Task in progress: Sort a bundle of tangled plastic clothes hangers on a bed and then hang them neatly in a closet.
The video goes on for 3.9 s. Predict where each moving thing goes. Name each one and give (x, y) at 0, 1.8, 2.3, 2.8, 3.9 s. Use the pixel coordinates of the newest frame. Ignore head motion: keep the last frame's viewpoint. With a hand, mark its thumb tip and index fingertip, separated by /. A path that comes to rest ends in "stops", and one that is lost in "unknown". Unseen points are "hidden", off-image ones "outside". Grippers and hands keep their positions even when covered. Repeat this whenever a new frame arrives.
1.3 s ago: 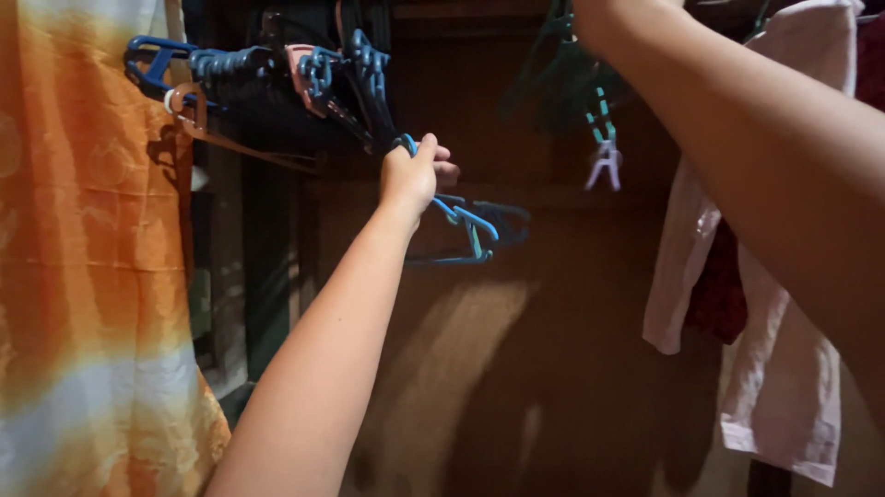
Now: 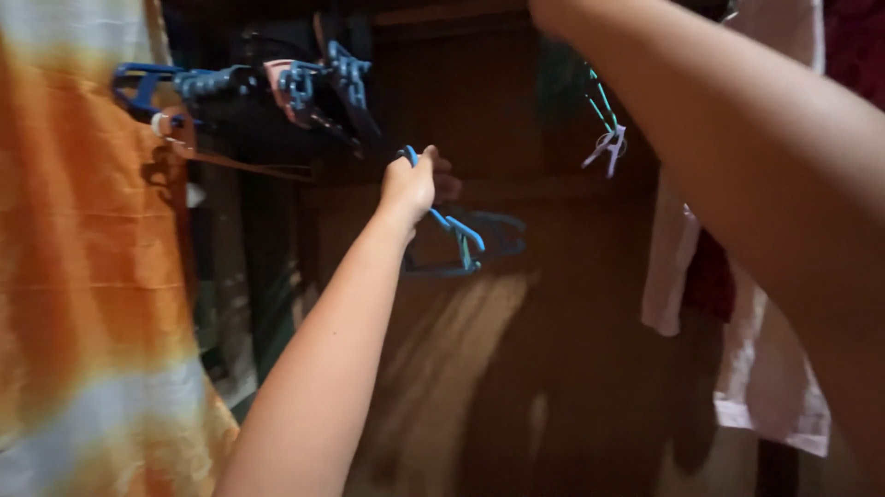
small blue plastic hanger: (445, 228) (415, 252) (442, 242) (449, 242) (429, 214)
teal-blue plastic hanger: (445, 260) (480, 58) (497, 79) (511, 96) hidden
small green plastic hanger: (463, 246) (421, 259) (457, 240) (467, 242) hidden
left hand: (433, 148)/(450, 167) (415, 183)/(423, 214) (437, 164)/(440, 206) (442, 161)/(443, 201) (403, 129)/(423, 171)

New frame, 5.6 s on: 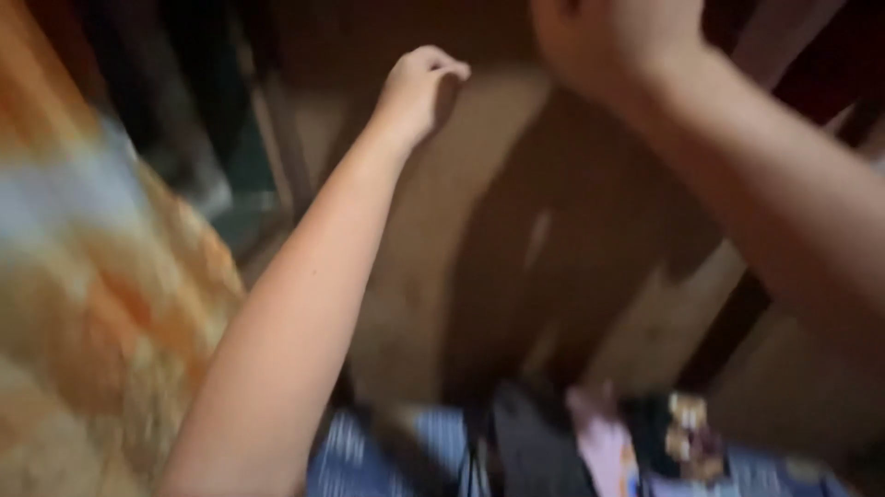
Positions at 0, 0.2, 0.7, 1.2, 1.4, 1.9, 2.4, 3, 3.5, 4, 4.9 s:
black plastic hangers: hidden (473, 476) (473, 476) (484, 489) (482, 475) (567, 442) (572, 172) outside outside outside hidden
left hand: (460, 68)/(459, 76) (447, 232)/(451, 238) outside outside outside/(461, 489) (506, 367)/(507, 376) (568, 202)/(556, 164) outside outside outside outside
right hand: (540, 41)/(566, 52) (487, 242)/(488, 237) (508, 446)/(504, 444) (521, 461)/(517, 459) (527, 462)/(525, 461) (516, 436)/(518, 406) (635, 175)/(646, 172) outside outside outside outside

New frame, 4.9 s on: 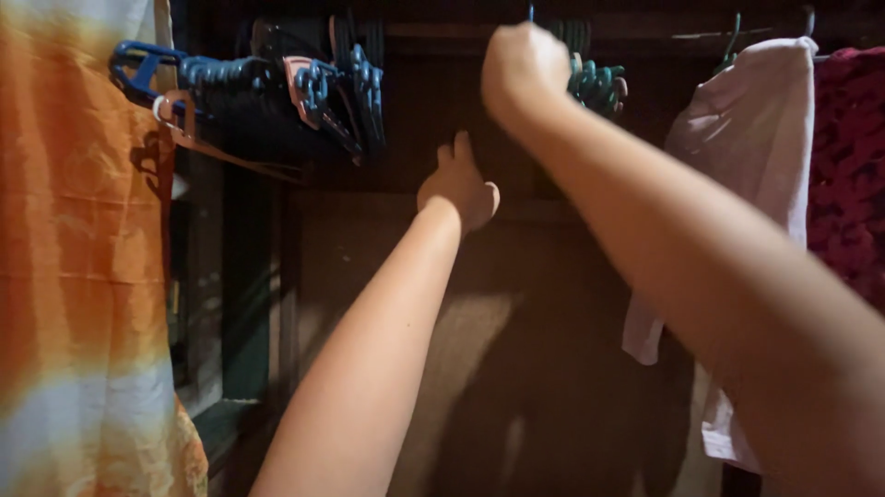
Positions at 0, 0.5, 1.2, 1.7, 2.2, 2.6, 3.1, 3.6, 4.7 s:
small blue plastic hanger: hidden hidden (540, 342) hidden hidden hidden hidden outside (508, 390)
black plastic hangers: hidden hidden (537, 114) (530, 120) (500, 120) hidden hidden hidden hidden
left hand: (484, 189)/(454, 129) (472, 202)/(442, 147) (476, 217)/(445, 158) (505, 218)/(472, 173) (517, 220)/(491, 170) (501, 260)/(477, 220) outside outside (459, 494)/(456, 456)
right hand: (506, 68)/(509, 64) (545, 65)/(550, 53) (588, 53)/(596, 46) unknown

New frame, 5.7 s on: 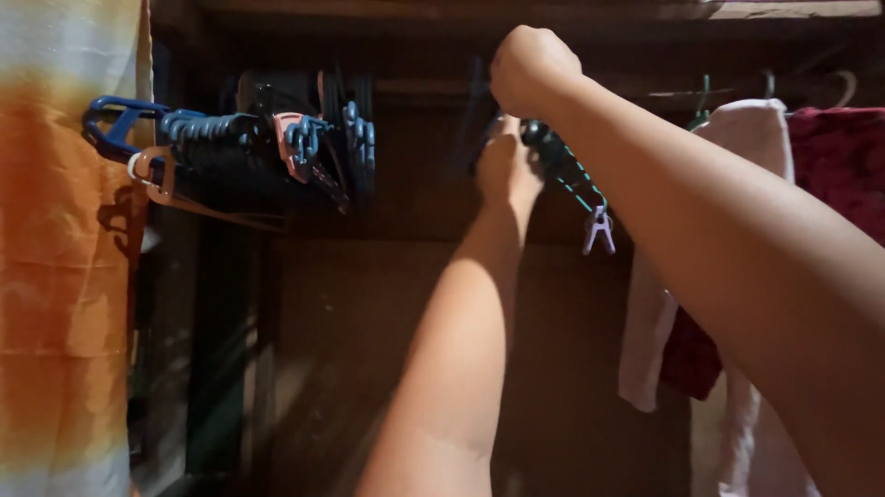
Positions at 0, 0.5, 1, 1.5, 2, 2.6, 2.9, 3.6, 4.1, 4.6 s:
small blue plastic hanger: (480, 110) (497, 130) hidden hidden hidden hidden hidden hidden hidden hidden
left hand: (512, 110)/(522, 124) (536, 198)/(504, 157) (540, 301)/(529, 279) outside outside outside outside outside outside outside
right hand: (502, 78)/(492, 80) (531, 119)/(536, 116) (584, 256)/(581, 237) outside outside outside outside outside outside outside

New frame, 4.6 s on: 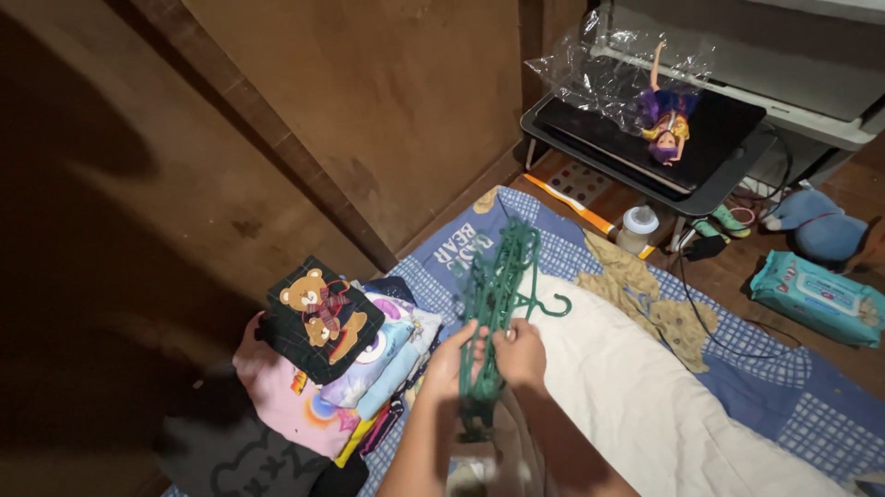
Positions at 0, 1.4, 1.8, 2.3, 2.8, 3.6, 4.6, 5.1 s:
bunch of green clip hangers: (498, 304) (478, 282) (467, 298) (373, 329) outside hidden hidden hidden
green hanger with clips: hidden (523, 271) (517, 299) (517, 280) (318, 264) hidden hidden hidden
left hand: (472, 323)/(481, 332) (497, 318)/(497, 303) (479, 314)/(475, 304) (416, 311)/(419, 289) (22, 425)/(39, 423) unknown
right hand: (501, 329)/(509, 326) (523, 341)/(528, 311) (541, 340)/(538, 340) (533, 307)/(537, 316) (377, 171)/(424, 160) unknown

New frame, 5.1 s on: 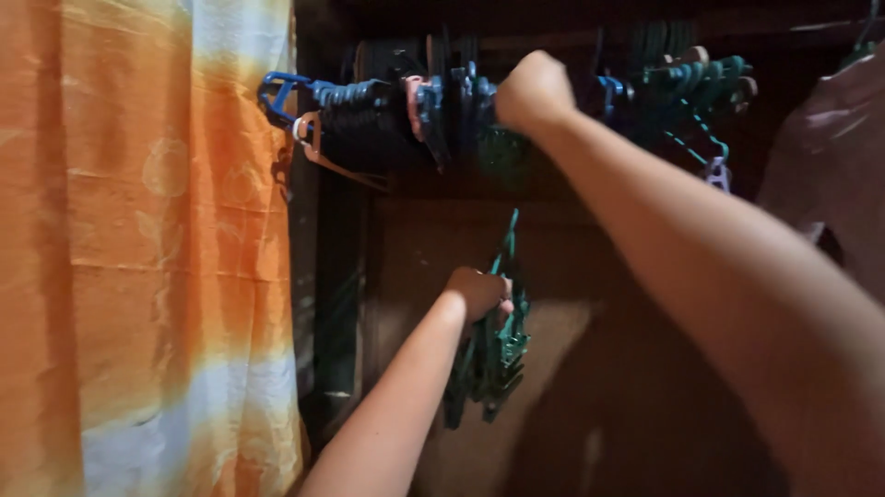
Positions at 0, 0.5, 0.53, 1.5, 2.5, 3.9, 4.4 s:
bunch of green clip hangers: (495, 338) (516, 337) (520, 339) (508, 313) (492, 306) (521, 324) (575, 311)
green hanger with clips: (505, 138) (464, 145) (468, 146) (509, 108) stops
green hanger with clips: hidden hidden hidden (692, 240) (510, 120) stops
green hanger with clips: hidden hidden hidden hidden (608, 158) (493, 137) (482, 130)
left hand: (509, 288)/(508, 297) (529, 294)/(530, 305) (533, 291)/(534, 302) (515, 243)/(524, 248) (511, 239)/(522, 245) (538, 252)/(554, 266) (562, 245)/(574, 259)
right hand: (510, 92)/(518, 94) (453, 105)/(470, 127) (461, 104)/(477, 127) (684, 183)/(670, 174) (647, 92)/(656, 83) (485, 91)/(494, 91) (567, 263)/(584, 264)

